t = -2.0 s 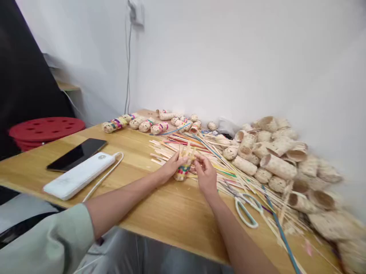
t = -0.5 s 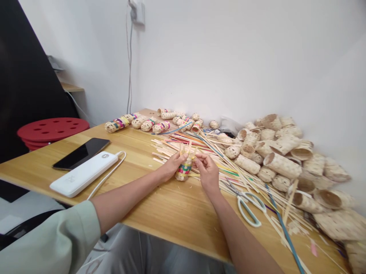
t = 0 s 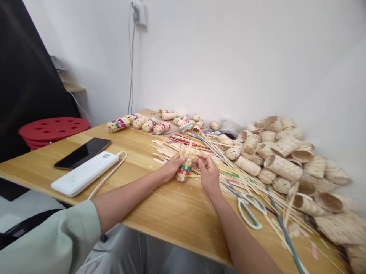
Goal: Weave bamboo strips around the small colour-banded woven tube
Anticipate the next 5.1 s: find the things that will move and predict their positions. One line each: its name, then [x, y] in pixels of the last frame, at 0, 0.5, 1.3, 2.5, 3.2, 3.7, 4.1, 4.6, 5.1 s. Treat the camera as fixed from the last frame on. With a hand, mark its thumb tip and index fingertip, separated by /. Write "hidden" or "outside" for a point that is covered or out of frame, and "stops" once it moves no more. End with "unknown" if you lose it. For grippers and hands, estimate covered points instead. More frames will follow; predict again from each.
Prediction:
left hand: [191, 155]/[194, 155] [192, 155]/[193, 156] [196, 166]/[194, 156] [188, 151]/[195, 152] [187, 154]/[191, 151] [194, 160]/[191, 151] [191, 158]/[190, 151] [189, 160]/[190, 152] [190, 162]/[191, 154]
right hand: [198, 159]/[196, 157] [196, 160]/[196, 160] [196, 160]/[197, 163] [196, 160]/[198, 164] [195, 160]/[197, 164] [193, 162]/[193, 163] [199, 156]/[195, 154] [195, 160]/[188, 156] [195, 160]/[188, 156]

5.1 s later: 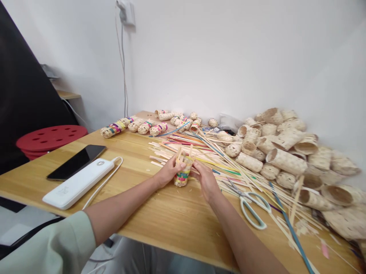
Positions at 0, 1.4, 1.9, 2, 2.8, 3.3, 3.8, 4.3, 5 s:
colour-banded woven tube: [183, 172] [176, 160] [185, 164] [189, 160] [199, 160] [209, 156] [205, 158] [205, 160] [208, 158]
left hand: [187, 164]/[189, 155] [172, 143]/[185, 151] [183, 150]/[184, 148] [184, 150]/[187, 146] [195, 163]/[197, 155] [194, 164]/[196, 158] [195, 166]/[198, 159] [194, 164]/[196, 162] [195, 168]/[195, 162]
right hand: [193, 162]/[185, 158] [183, 171]/[183, 157] [178, 173]/[189, 155] [185, 166]/[193, 153] [204, 154]/[195, 155] [215, 154]/[201, 155] [210, 156]/[199, 155] [211, 154]/[195, 155] [217, 156]/[204, 151]

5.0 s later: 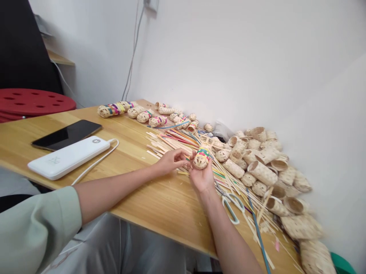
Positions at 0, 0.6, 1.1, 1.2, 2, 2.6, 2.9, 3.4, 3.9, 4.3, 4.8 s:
colour-banded woven tube: [201, 158] [201, 154] [199, 154] [198, 154] [195, 155] [191, 158] [182, 157] [177, 149] [176, 149] [175, 148] [174, 147]
small plain woven tube: [234, 168] [234, 168] [234, 168] [234, 168] [234, 168] [234, 168] [234, 168] [234, 168] [241, 162] [239, 165] [236, 168]
left hand: [190, 164]/[190, 158] [191, 164]/[191, 162] [191, 165]/[189, 164] [191, 164]/[187, 165] [190, 157]/[184, 165] [186, 149]/[184, 154] [189, 156]/[186, 149] [181, 146]/[179, 142] [179, 145]/[177, 142] [177, 145]/[178, 142] [173, 142]/[176, 142]
right hand: [210, 157]/[199, 150] [206, 156]/[198, 150] [204, 154]/[197, 149] [204, 154]/[196, 150] [201, 155]/[193, 154] [194, 155]/[196, 149] [193, 157]/[187, 152] [235, 166]/[236, 163] [238, 168]/[242, 160] [247, 166]/[239, 164] [243, 170]/[234, 163]

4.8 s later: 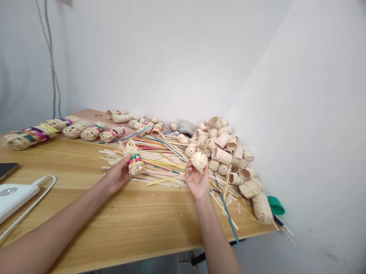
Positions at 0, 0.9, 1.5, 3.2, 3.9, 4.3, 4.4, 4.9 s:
colour-banded woven tube: [134, 161] [134, 160] [129, 157] [127, 156] [128, 158] [127, 157] stops
small plain woven tube: [199, 161] [191, 164] [187, 166] [202, 156] stops
larger plain woven tube: [222, 156] [222, 156] [222, 156] [224, 154] [228, 146] [225, 147] [228, 148] [228, 147]
left hand: [132, 157]/[135, 155] [132, 156]/[136, 154] [120, 150]/[129, 152] [123, 151]/[132, 151] [125, 154]/[132, 150] [122, 153]/[131, 151] stops
right hand: [204, 161]/[195, 159] [198, 163]/[189, 158] [194, 162]/[186, 159] [218, 155]/[220, 151] [225, 149]/[229, 144] [238, 149]/[229, 144] stops

